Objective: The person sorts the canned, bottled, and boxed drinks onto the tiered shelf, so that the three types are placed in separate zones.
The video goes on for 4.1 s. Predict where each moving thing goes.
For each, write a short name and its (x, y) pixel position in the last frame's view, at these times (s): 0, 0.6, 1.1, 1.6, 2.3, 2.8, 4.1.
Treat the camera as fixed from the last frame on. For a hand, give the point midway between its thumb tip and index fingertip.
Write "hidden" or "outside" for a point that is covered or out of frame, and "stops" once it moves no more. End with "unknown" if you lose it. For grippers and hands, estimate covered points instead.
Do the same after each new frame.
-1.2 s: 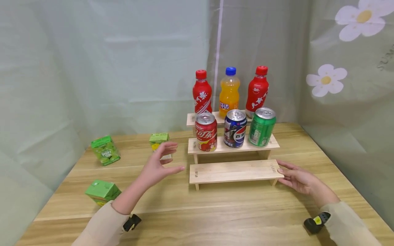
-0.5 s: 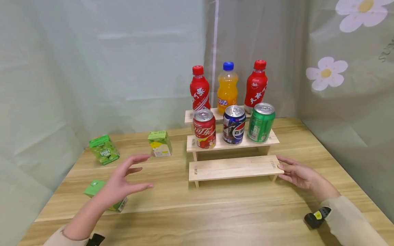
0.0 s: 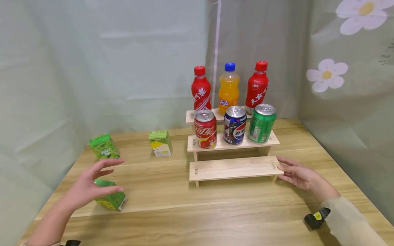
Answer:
green drink carton with yellow chrysanthemum flowers: (108, 195) (108, 195) (108, 195) (109, 195) (121, 194) (133, 192) (169, 184)
left hand: (115, 176) (93, 181) (94, 184) (94, 186) (105, 188) (117, 188) (155, 180)

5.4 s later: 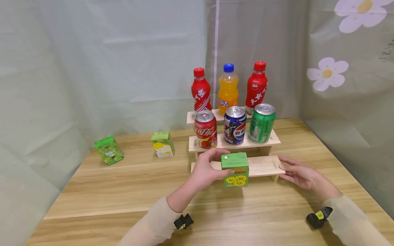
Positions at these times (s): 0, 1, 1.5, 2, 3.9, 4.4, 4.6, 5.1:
green drink carton with yellow chrysanthemum flowers: (235, 169) (262, 155) stops
left hand: (225, 162) (253, 148) (256, 146) (254, 147) (165, 138) (156, 134) (155, 134) (152, 135)

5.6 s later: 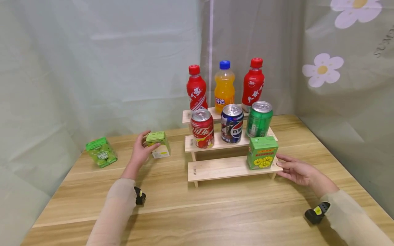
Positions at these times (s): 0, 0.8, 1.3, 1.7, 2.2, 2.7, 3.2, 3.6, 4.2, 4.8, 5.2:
light green and white drink carton with yellow pear: (158, 145) (159, 148) (160, 154) (159, 161) (158, 165) (173, 169) (193, 163) (214, 161) (231, 158) (234, 155) (235, 156)
left hand: (147, 137) (145, 143) (145, 150) (144, 158) (143, 162) (158, 164) (179, 157) (201, 153) (218, 150) (222, 147) (222, 147)

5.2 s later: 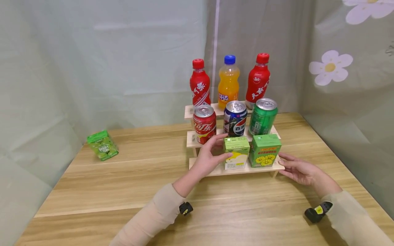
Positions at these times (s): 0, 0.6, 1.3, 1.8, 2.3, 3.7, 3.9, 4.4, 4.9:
left hand: (224, 145) (215, 151) (184, 152) (147, 138) (116, 128) (87, 136) (86, 137) (87, 140) (89, 143)

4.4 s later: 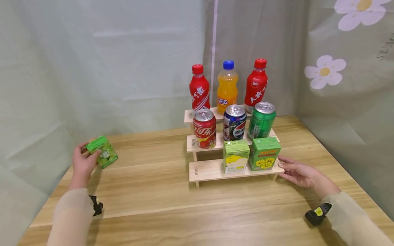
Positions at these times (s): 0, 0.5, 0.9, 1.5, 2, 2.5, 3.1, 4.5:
bright green drink carton with green grapes: (102, 152) (102, 154) (107, 155) (121, 151) (137, 152) (161, 157) (187, 161) (208, 159)
left hand: (86, 146) (89, 148) (93, 149) (109, 145) (124, 147) (148, 153) (174, 156) (196, 153)

